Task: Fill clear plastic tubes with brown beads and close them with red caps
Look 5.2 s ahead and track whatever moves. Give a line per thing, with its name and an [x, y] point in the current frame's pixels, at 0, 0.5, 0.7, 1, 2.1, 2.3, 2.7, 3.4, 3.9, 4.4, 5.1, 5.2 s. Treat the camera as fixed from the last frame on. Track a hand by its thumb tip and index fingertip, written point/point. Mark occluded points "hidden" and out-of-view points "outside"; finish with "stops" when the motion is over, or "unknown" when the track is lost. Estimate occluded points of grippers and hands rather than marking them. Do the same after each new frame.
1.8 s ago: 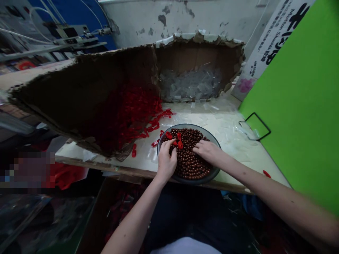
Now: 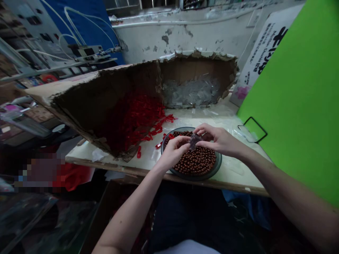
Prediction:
clear plastic tube: [194, 141] [188, 143] [187, 142] [185, 137] [191, 136] [194, 137] [194, 131] [198, 138] [197, 139] [201, 143] [197, 144] [196, 144]
red plastic cap: hidden hidden hidden hidden [199, 145] [200, 145] [202, 137] [212, 126] [206, 123] [200, 127] [197, 133] [197, 133]
left hand: [193, 145]/[194, 140] [187, 146]/[189, 142] [184, 144]/[186, 141] [183, 140]/[183, 136] [192, 142]/[190, 135] [192, 142]/[191, 135] [195, 138]/[193, 131] [198, 144]/[198, 136] [198, 144]/[197, 138] [200, 147]/[200, 143] [196, 148]/[199, 144] [194, 148]/[198, 144]
right hand: [198, 144]/[194, 135] [194, 146]/[191, 141] [197, 146]/[197, 143] [189, 146]/[187, 143] [197, 151]/[195, 145] [197, 150]/[196, 146] [199, 143]/[198, 135] [209, 134]/[208, 129] [211, 131]/[207, 126] [206, 136]/[204, 133] [202, 142]/[201, 139] [202, 143]/[200, 140]

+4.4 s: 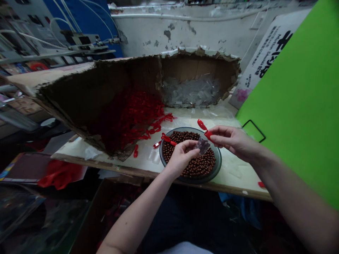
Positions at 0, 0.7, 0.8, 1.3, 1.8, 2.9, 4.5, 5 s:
clear plastic tube: [203, 146] [199, 147] [198, 147] [195, 147] [192, 146] [200, 149] hidden hidden
red plastic cap: [205, 129] [201, 136] [201, 137] [196, 138] [194, 138] [205, 143] hidden hidden
clear plastic tube: hidden hidden hidden hidden hidden hidden [216, 148] [205, 147]
left hand: [203, 150]/[202, 145] [197, 150]/[200, 146] [196, 150]/[200, 146] [195, 149]/[197, 146] [194, 144]/[194, 145] [202, 142]/[199, 146] unknown
right hand: [209, 138]/[207, 136] [204, 145]/[203, 141] [204, 146]/[202, 142] [199, 146]/[199, 143] [195, 144]/[194, 143] [197, 129]/[191, 134] [222, 152]/[218, 148] [194, 152]/[189, 155]

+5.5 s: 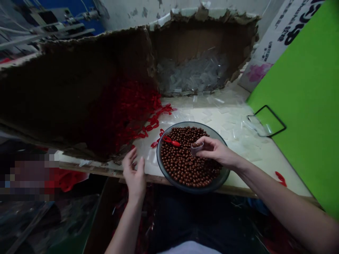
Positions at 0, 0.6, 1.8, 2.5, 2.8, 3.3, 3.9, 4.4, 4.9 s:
clear plastic tube: [197, 150] [196, 143] [195, 152] [207, 149] [203, 149] [191, 142] [205, 148] [167, 138] [166, 144]
red plastic cap: [172, 142] [172, 142] [172, 142] [172, 142] [172, 142] [172, 142] [172, 142] [172, 142] [187, 142]
right hand: [196, 155]/[195, 147] [202, 155]/[200, 131] [206, 153]/[202, 146] [202, 152]/[197, 147] [193, 148]/[193, 148] [185, 157]/[182, 154] [212, 133]/[200, 132] [191, 141]/[187, 140] [174, 144]/[172, 142]

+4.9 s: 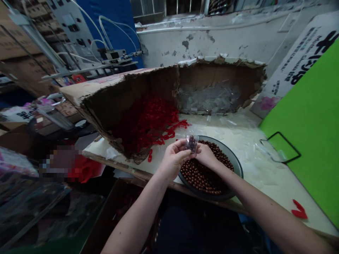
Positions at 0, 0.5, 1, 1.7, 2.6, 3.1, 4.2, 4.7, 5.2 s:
clear plastic tube: [192, 144] [210, 155] [217, 157] [220, 160] [229, 172] [230, 176] hidden hidden hidden
red plastic cap: [204, 148] [228, 149] [241, 151] [227, 148] [248, 164] [249, 167] hidden hidden hidden
left hand: [194, 151]/[193, 142] [212, 154]/[212, 152] [221, 156]/[220, 153] [224, 156]/[225, 155] [238, 171]/[237, 173] [244, 179]/[239, 183] [143, 193]/[139, 200] [151, 116]/[140, 111] [153, 121]/[144, 118]
right hand: [190, 152]/[189, 149] [227, 151]/[221, 141] [234, 155]/[228, 146] [234, 160]/[227, 147] [239, 135]/[221, 133] [240, 138]/[216, 138] unknown

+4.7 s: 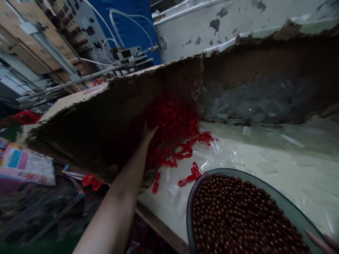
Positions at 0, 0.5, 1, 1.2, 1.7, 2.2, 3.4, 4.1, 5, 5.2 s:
handful of red caps: hidden hidden [155, 136] [156, 134] [210, 157] [264, 230] [258, 226] stops
left hand: [161, 127]/[149, 121] [164, 132]/[155, 127] [155, 133]/[152, 134] [155, 130]/[154, 131] [215, 155]/[207, 143] [244, 195]/[240, 185] [207, 153]/[206, 145] [200, 187]/[201, 179] [198, 190]/[198, 178] [214, 213]/[215, 196]

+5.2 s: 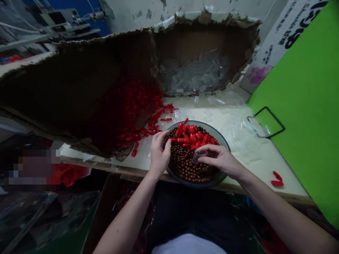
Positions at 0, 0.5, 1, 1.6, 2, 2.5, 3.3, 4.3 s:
clear plastic tube: [198, 157] [199, 153] [204, 165] [196, 166] [193, 162] [192, 160] [181, 154] [194, 158]
left hand: [171, 140]/[171, 132] [199, 160]/[198, 146] [204, 176]/[207, 157] [196, 179]/[199, 158] [192, 171]/[196, 156] [192, 169]/[195, 154] [181, 154]/[181, 148] [196, 155]/[196, 151]
right hand: [198, 161]/[195, 153] [208, 151]/[200, 141] [212, 163]/[206, 156] [208, 166]/[205, 162] [202, 167]/[201, 162] [200, 164]/[201, 161] [194, 155]/[200, 153] [207, 151]/[201, 144]

